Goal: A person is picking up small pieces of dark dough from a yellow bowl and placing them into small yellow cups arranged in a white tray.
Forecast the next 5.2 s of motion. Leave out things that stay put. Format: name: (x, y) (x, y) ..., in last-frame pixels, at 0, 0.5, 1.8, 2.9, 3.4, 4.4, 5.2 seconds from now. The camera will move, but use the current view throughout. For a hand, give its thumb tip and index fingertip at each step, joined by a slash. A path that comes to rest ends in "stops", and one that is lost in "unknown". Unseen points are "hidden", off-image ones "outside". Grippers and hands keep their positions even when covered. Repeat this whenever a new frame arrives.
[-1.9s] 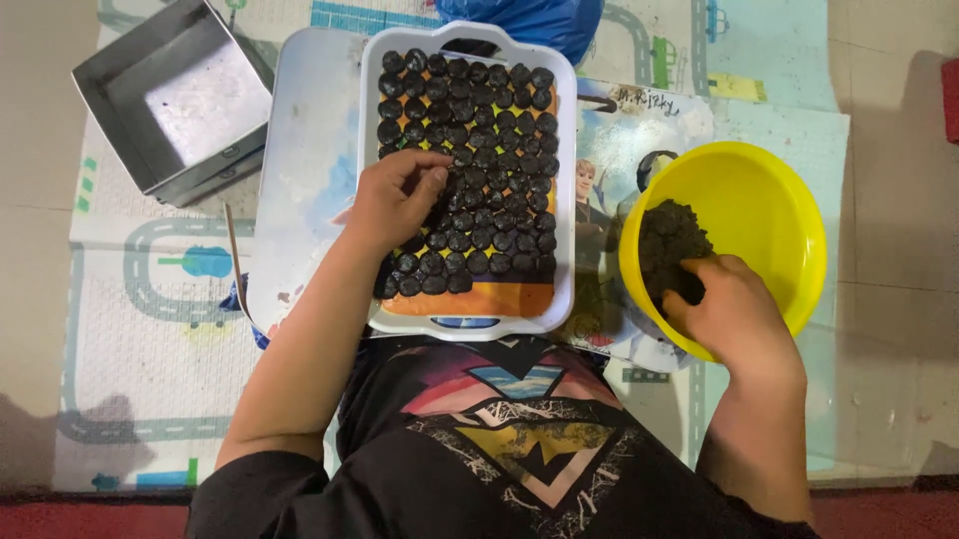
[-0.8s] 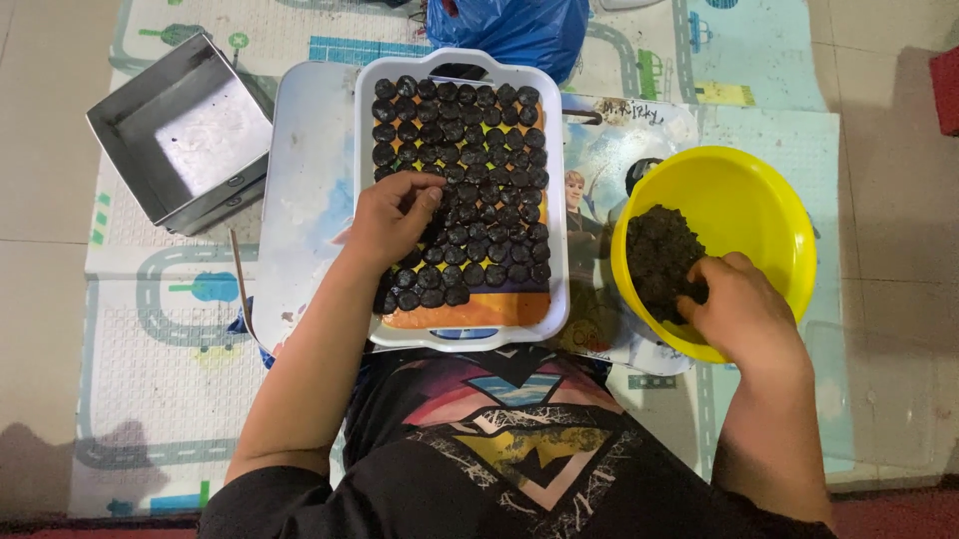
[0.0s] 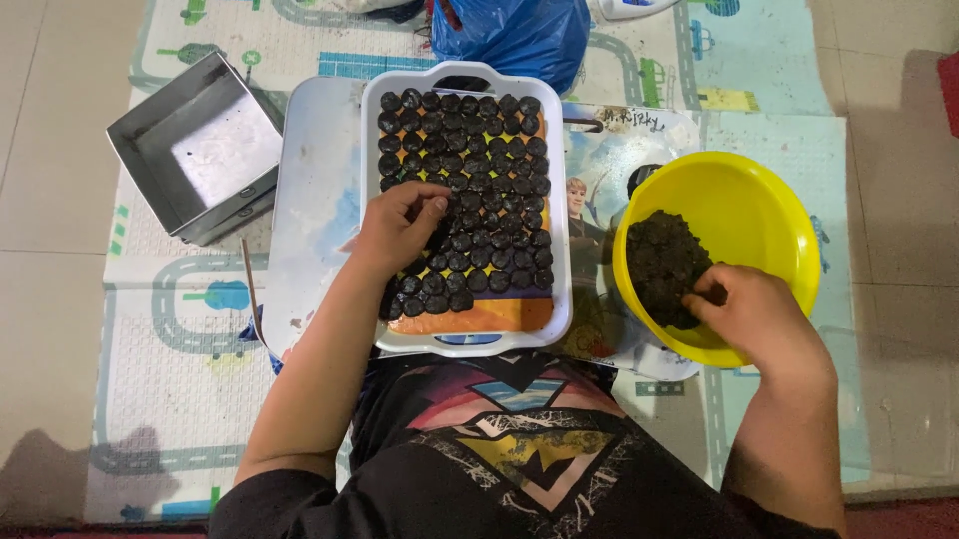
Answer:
small dark dough piece: (712, 296) (691, 283) (721, 283) hidden hidden hidden (495, 215)
right hand: (695, 306)/(704, 300) (682, 289)/(683, 276) (705, 280)/(697, 262) (476, 292)/(470, 292) (471, 236)/(456, 205) (489, 232)/(494, 273) (487, 219)/(475, 200)

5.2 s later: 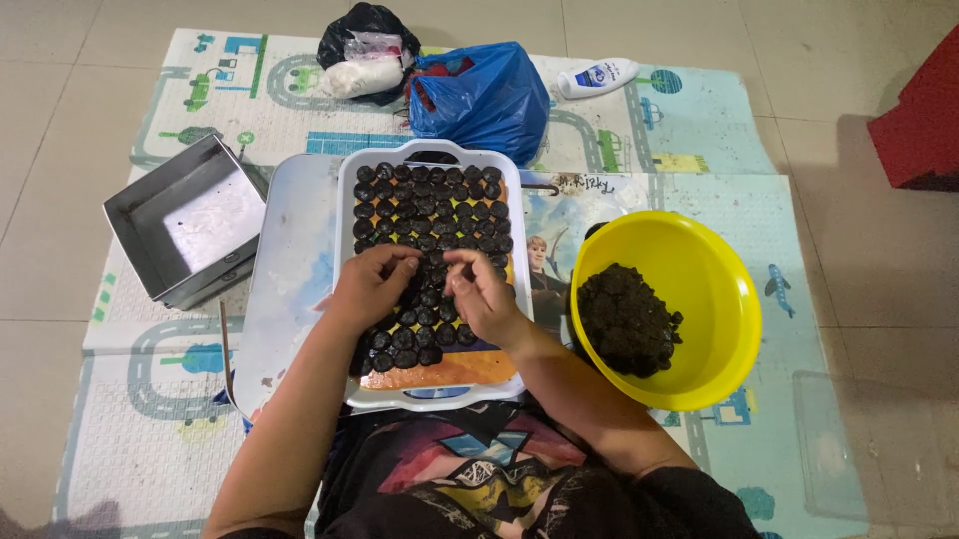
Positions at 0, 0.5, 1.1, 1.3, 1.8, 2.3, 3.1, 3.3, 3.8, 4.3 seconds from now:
left hand: (409, 265)/(414, 258) (408, 263)/(414, 259) (408, 267)/(413, 259) (431, 298)/(430, 248) (444, 302)/(454, 280) (443, 292)/(456, 270) (440, 292)/(451, 277) (441, 294)/(450, 275) (443, 299)/(455, 281) (442, 295)/(450, 275)
right hand: (459, 276)/(448, 260) (455, 277)/(452, 261) (462, 281)/(446, 302) (454, 280)/(454, 317) (445, 306)/(437, 290) (450, 288)/(437, 297) (442, 291)/(452, 297) (451, 281)/(436, 288) (444, 297)/(440, 287) (450, 291)/(440, 281)

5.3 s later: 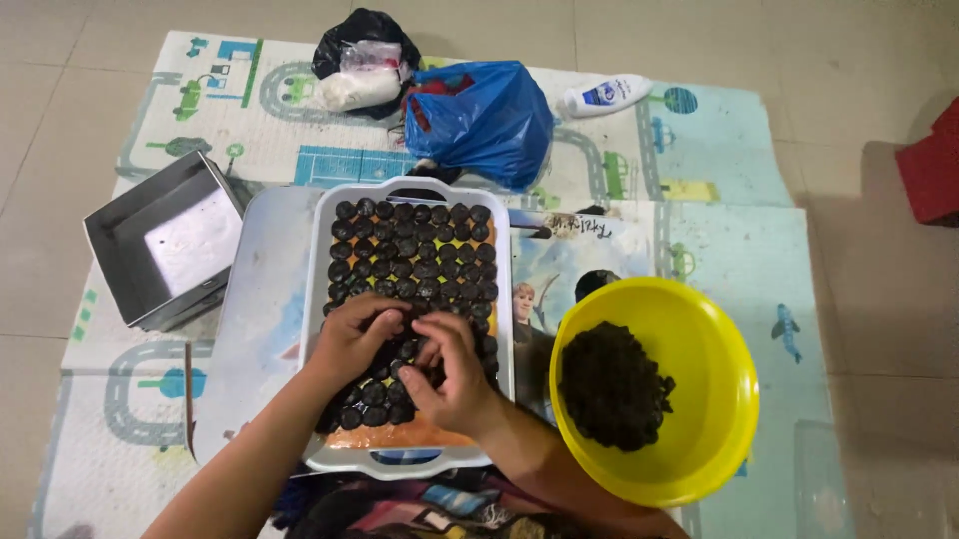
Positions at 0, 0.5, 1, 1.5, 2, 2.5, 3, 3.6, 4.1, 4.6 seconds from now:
small dark dough piece: (411, 320) (425, 325) (434, 325) (434, 309) (432, 311) (429, 300) stops
left hand: (395, 316)/(406, 313) (407, 307)/(414, 313) (415, 320)/(421, 319) (415, 291)/(415, 304) (413, 311)/(419, 307) (411, 300)/(415, 291) (414, 300)/(413, 296) (417, 303)/(421, 289) stops
right hand: (404, 368)/(413, 321) (407, 334)/(411, 304) (414, 335)/(424, 295) (404, 348)/(428, 298) (409, 331)/(424, 285) (426, 310)/(428, 293) (425, 313)/(437, 286) (439, 311)/(439, 296) (436, 309)/(430, 298) (427, 312)/(435, 295)

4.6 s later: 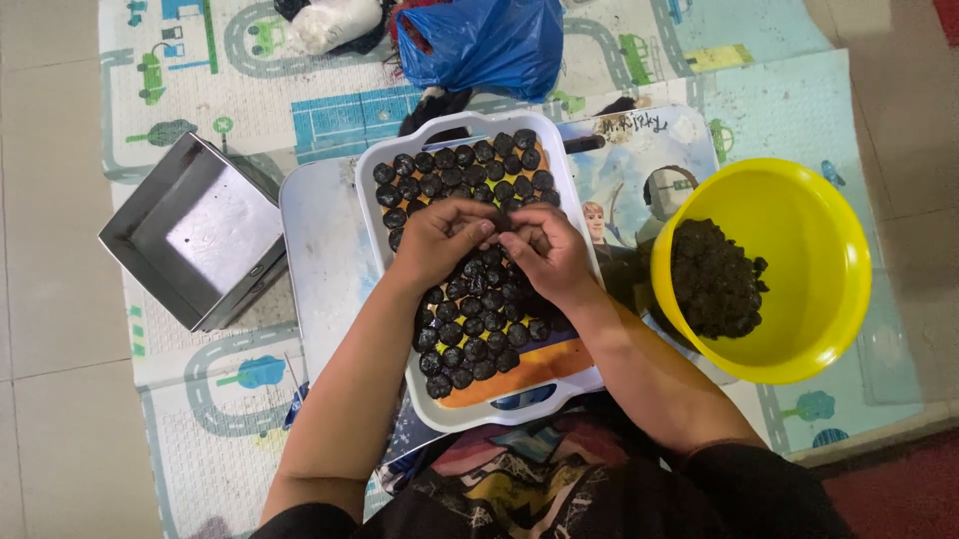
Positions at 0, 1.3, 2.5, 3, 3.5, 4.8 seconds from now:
small dark dough piece: (502, 222) (502, 225) (532, 339) stops
left hand: (484, 227)/(490, 210) (489, 231)/(497, 221) (487, 220)/(447, 165) stops
right hand: (512, 235)/(513, 215) (509, 234)/(510, 212) (543, 347)/(537, 321) (538, 342)/(534, 325) (722, 247)/(734, 199) (737, 296)/(718, 233)

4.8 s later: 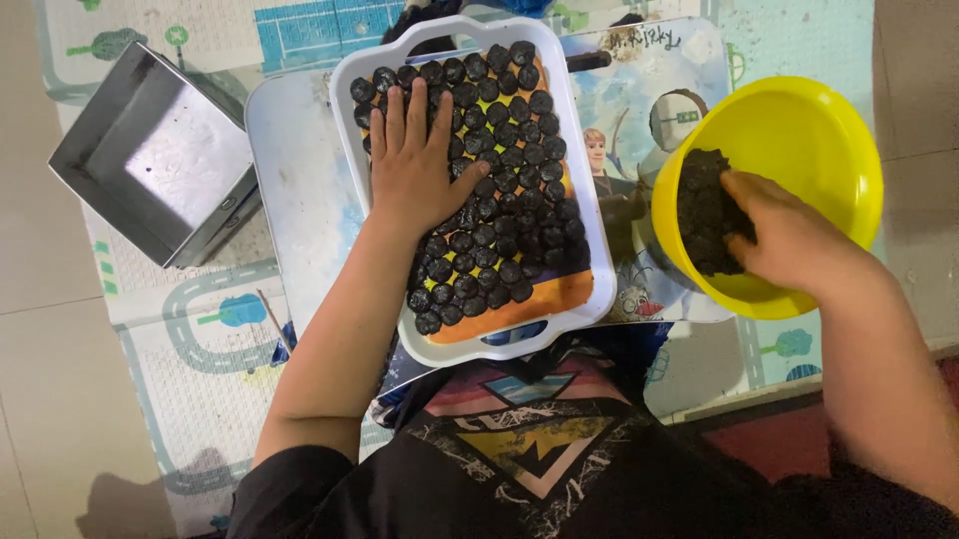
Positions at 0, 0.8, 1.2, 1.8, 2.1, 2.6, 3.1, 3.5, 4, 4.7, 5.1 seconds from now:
small dark dough piece: hidden hidden (723, 226) (790, 200) (823, 204) (833, 213) (843, 221) (870, 188) (865, 189) stops
right hand: (739, 246)/(727, 178) (725, 233)/(725, 198) (725, 235)/(723, 212) (802, 208)/(811, 189) (819, 208)/(827, 178) (958, 211)/(921, 262) (866, 202)/(879, 167) (830, 183)/(895, 167) (901, 223)/(887, 257) (845, 189)/(849, 156) (881, 216)/(861, 245)

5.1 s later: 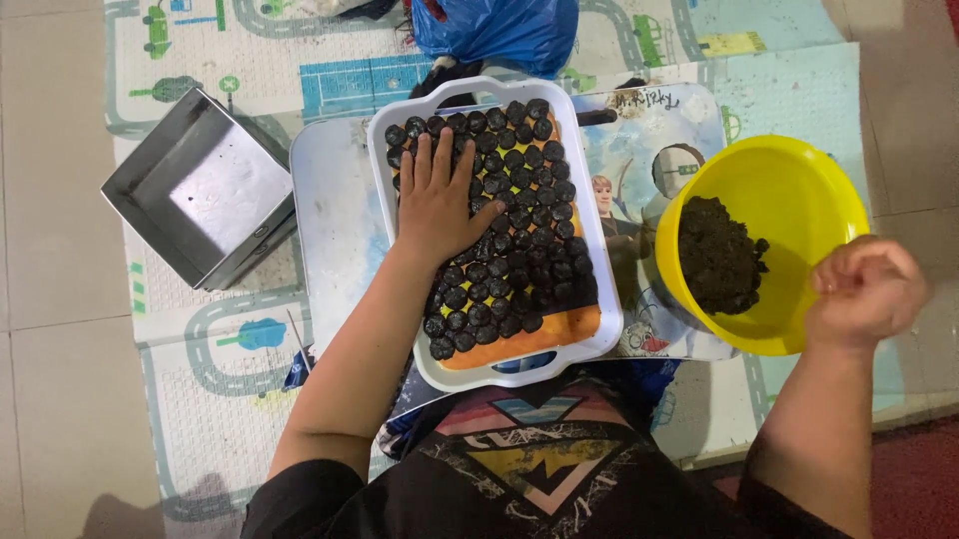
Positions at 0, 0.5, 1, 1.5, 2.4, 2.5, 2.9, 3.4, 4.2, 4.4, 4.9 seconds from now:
small dark dough piece: (845, 233) (848, 238) (871, 237) (847, 237) (875, 250) (885, 247) (878, 240) (870, 232) (861, 239) (837, 230) (857, 263)
right hand: (868, 254)/(853, 281) (835, 231)/(859, 185) (851, 227)/(887, 197) (818, 244)/(858, 206) (860, 236)/(860, 238) (869, 234)/(870, 234) (873, 255)/(857, 291) (858, 227)/(862, 193) (850, 241)/(856, 215) (814, 234)/(837, 198) (839, 253)/(827, 265)

